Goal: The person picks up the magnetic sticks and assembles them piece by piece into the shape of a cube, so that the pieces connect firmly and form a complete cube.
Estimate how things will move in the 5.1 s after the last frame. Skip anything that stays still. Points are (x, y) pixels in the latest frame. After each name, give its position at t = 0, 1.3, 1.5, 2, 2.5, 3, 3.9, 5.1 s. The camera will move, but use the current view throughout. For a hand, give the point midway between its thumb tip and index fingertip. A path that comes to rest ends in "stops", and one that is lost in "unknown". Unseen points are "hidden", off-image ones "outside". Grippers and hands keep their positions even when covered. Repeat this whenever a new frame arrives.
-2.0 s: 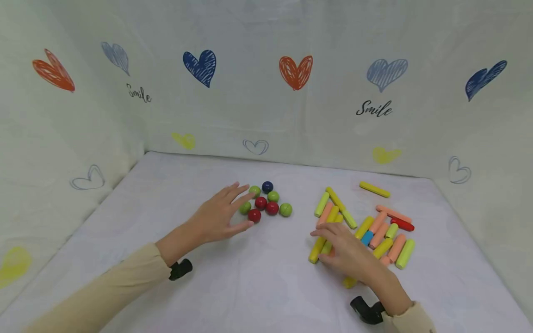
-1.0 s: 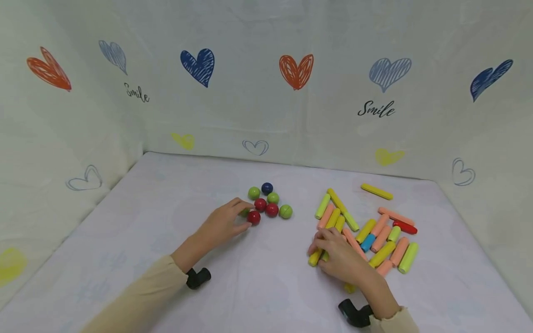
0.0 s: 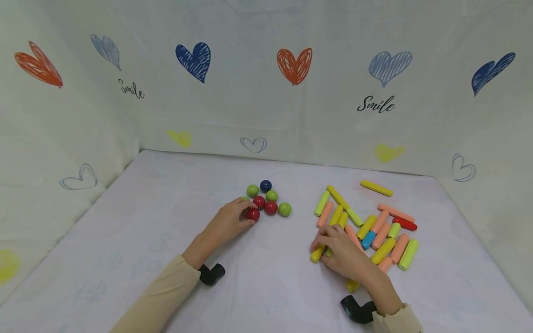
red magnetic ball: (252, 215) (253, 239) (254, 237) (254, 238) (254, 238) (252, 238) stops
yellow magnetic stick: (320, 250) (321, 246) (321, 244) (323, 238) (322, 236) (294, 234) (276, 242) (281, 244)
left hand: (252, 217) (253, 241) (253, 240) (253, 240) (253, 241) (252, 241) (253, 244) (254, 248)
right hand: (315, 258) (315, 254) (315, 252) (314, 244) (310, 239) (282, 238) (269, 246) (287, 216)

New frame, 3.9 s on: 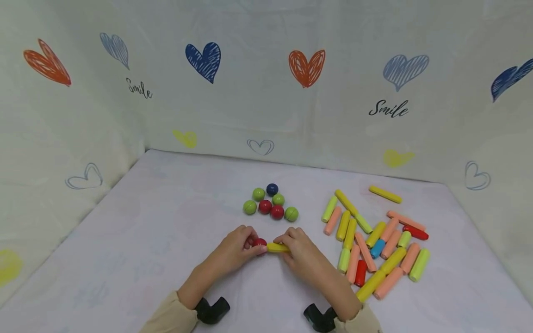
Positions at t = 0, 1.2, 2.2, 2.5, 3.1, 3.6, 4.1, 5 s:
green magnetic ball: (291, 214) (291, 214) (299, 227) (308, 235) (319, 253) (319, 256) stops
right hand: (276, 252) (295, 221) (298, 229) (307, 237) (319, 257) (317, 260) (316, 260) (332, 246)

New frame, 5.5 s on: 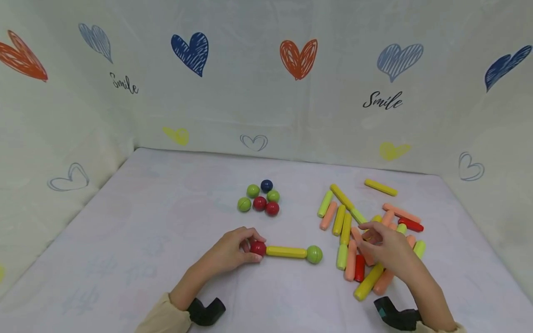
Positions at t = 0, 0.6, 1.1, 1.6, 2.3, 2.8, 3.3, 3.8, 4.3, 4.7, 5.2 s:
peach magnetic stick: (361, 243) (360, 244) (361, 243) (359, 240) (320, 230) (311, 227) (309, 229) stops
left hand: (260, 254) (260, 253) (259, 253) (260, 253) (258, 254) (256, 254) (255, 257) (257, 249) (264, 212) (271, 210) (272, 208)
right hand: (357, 238) (357, 245) (359, 244) (357, 236) (319, 229) (310, 227) (305, 234) stops

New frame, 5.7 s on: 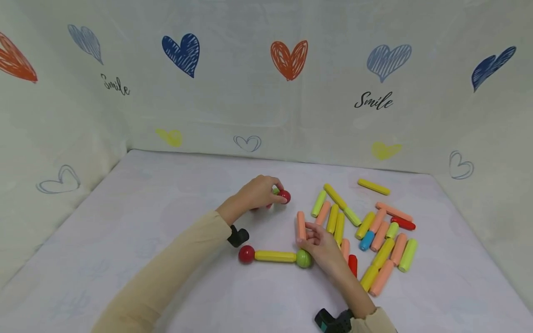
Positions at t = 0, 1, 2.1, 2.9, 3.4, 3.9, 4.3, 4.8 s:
red magnetic ball: (284, 197) (304, 210) (300, 209) stops
left hand: (282, 198) (308, 212) (297, 207) (251, 260) stops
right hand: (297, 233) (297, 234) (297, 235) (298, 236) (299, 235) (326, 211) (332, 203) (336, 212)

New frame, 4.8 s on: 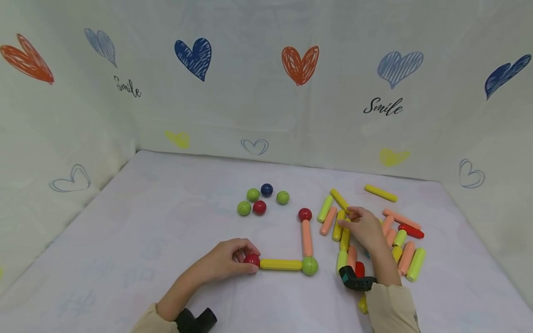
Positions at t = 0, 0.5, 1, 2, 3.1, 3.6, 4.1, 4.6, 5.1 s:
yellow magnetic stick: (346, 234) (345, 235) (346, 233) (357, 214) (289, 200) (281, 210) (284, 212) stops
left hand: (256, 266) (256, 265) (256, 265) (256, 265) (256, 264) (255, 265) (256, 266) (252, 251) (242, 206)
right hand: (343, 217) (346, 226) (347, 231) (357, 213) (289, 205) (281, 212) (283, 215) stops

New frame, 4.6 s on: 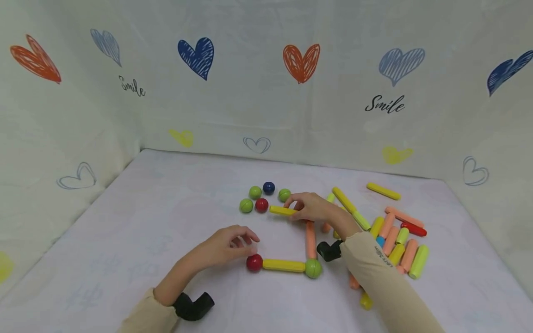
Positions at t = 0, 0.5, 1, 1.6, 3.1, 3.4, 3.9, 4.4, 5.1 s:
green magnetic ball: (246, 205) (246, 205) (259, 219) (261, 210) stops
peach magnetic stick: (326, 227) (326, 227) (326, 227) (326, 227) (326, 227) (326, 227) (325, 217) (325, 217) (317, 205)
left hand: (254, 248) (245, 204) (257, 220) (260, 210) stops
right hand: (285, 215) (286, 216) (286, 216) (284, 216) (310, 201) (328, 213) (330, 215) (328, 215) (320, 201)

